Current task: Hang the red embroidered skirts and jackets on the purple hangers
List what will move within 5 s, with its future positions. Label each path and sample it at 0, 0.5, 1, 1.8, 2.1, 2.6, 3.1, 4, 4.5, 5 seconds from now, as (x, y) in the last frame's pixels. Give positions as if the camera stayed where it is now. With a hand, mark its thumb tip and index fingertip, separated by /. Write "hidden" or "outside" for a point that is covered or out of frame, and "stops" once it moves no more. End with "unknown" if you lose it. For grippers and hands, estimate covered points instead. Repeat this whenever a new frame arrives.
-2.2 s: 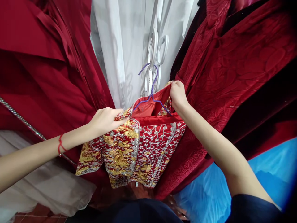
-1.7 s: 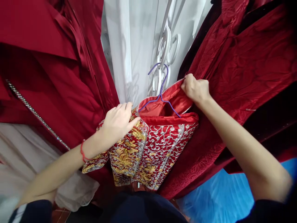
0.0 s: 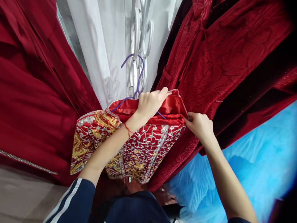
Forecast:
red and gold embroidered jacket: (109, 125) (109, 122) (114, 128) (109, 133) (107, 135) (110, 142) (113, 141) (107, 140) (110, 138) (115, 141)
left hand: (169, 93)/(163, 95) (181, 126)/(168, 105) (177, 121)/(169, 111) (172, 122)/(166, 116) (172, 122)/(162, 115) (168, 116)/(161, 106) (169, 117)/(165, 114) (170, 130)/(162, 127) (169, 129)/(163, 127) (169, 121)/(170, 100)
right hand: (183, 118)/(186, 121) (200, 137)/(195, 133) (216, 152)/(207, 148) (186, 160)/(186, 161) (185, 166)/(183, 164) (218, 189)/(221, 203) (195, 199)/(193, 195) (173, 140)/(176, 138) (182, 143)/(175, 142) (211, 119)/(199, 115)

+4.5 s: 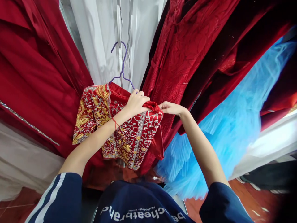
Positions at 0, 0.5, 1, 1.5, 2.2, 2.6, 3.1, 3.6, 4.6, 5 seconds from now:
red and gold embroidered jacket: (102, 108) (106, 110) (112, 115) (117, 116) (130, 115) (123, 116) (112, 112) (120, 113) (130, 117) (133, 112)
left hand: (150, 106)/(146, 105) (151, 100)/(150, 81) (139, 101)/(129, 85) (136, 89)/(134, 71) (115, 94)/(103, 78) (105, 90)/(99, 91) (98, 90)/(90, 94) (95, 94)/(93, 93) (112, 140)/(111, 141) (106, 145)/(109, 146)
right hand: (156, 113)/(154, 116) (173, 91)/(167, 91) (149, 117)/(151, 113) (154, 124)/(154, 132) (130, 122)/(128, 125) (126, 118)/(124, 121) (120, 117)/(119, 121) (149, 98)/(153, 94) unknown

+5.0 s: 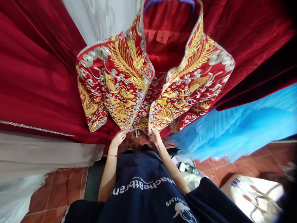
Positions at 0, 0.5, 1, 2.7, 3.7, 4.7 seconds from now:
red and gold embroidered jacket: (148, 87) (147, 88) (149, 87) (148, 90) (152, 91) (148, 91)
left hand: (123, 128)/(125, 128) (134, 140)/(134, 137) (137, 132)/(137, 132) (137, 139)/(134, 134) (134, 138)/(133, 137) (133, 143)/(132, 141)
right hand: (152, 128)/(153, 128) (145, 131)/(145, 134) (144, 136)/(144, 138) unknown

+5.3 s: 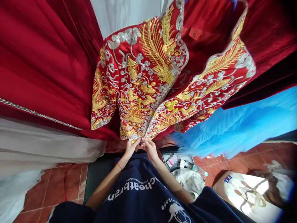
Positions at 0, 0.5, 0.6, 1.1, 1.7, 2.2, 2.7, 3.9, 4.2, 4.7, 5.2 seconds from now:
red and gold embroidered jacket: (160, 87) (161, 86) (161, 86) (165, 88) (162, 91) (165, 90) (166, 89) (165, 92) (154, 94) (161, 96) (173, 92)
left hand: (140, 139)/(139, 137) (142, 138)/(140, 136) (142, 139)/(140, 135) (143, 136)/(141, 133) (143, 135)/(142, 132) (142, 137)/(140, 137) (133, 126)/(135, 128) (85, 111)/(82, 110) unknown
right hand: (144, 139)/(142, 140) (144, 137)/(144, 142) (147, 135)/(146, 140) (164, 110)/(161, 114) (186, 70)/(179, 79) (176, 81)/(170, 86) (175, 89)/(168, 87) (229, 115)/(230, 120) (213, 119)/(213, 126) (197, 120)/(194, 120) (183, 101)/(178, 98)

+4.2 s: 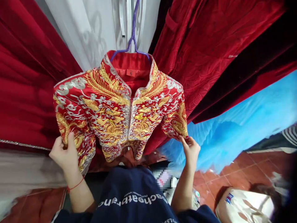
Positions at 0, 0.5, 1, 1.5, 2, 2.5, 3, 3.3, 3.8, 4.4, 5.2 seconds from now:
red and gold embroidered jacket: (129, 111) (130, 115) (136, 112) (132, 111) (130, 112) (133, 112) (134, 112) (132, 110) (129, 108) (132, 108) (132, 110)
right hand: (181, 135)/(184, 141) (164, 137)/(162, 136) (136, 123)/(132, 120) (132, 105)/(131, 101) (128, 102)/(130, 106) (131, 113)/(132, 117) (131, 133)/(133, 136) (132, 143)/(133, 146) (135, 150)/(136, 153) (140, 147)/(143, 149) (153, 103)/(179, 88)

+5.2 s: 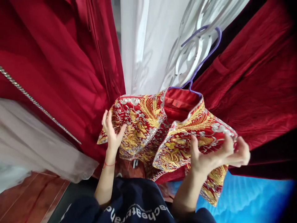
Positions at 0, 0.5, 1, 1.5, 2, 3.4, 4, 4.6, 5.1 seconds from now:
red and gold embroidered jacket: (160, 133) (161, 129) (179, 130) (189, 132) (214, 145) outside hidden hidden outside
left hand: (125, 125)/(111, 111) (113, 106)/(112, 103) (132, 92)/(131, 95) (125, 101)/(128, 94) (132, 90)/(133, 87) (187, 209)/(192, 193) outside unknown
right hand: (188, 135)/(226, 131) (207, 122)/(219, 117) (236, 116)/(229, 114) (237, 116)/(232, 116) (246, 125)/(237, 126) outside unknown

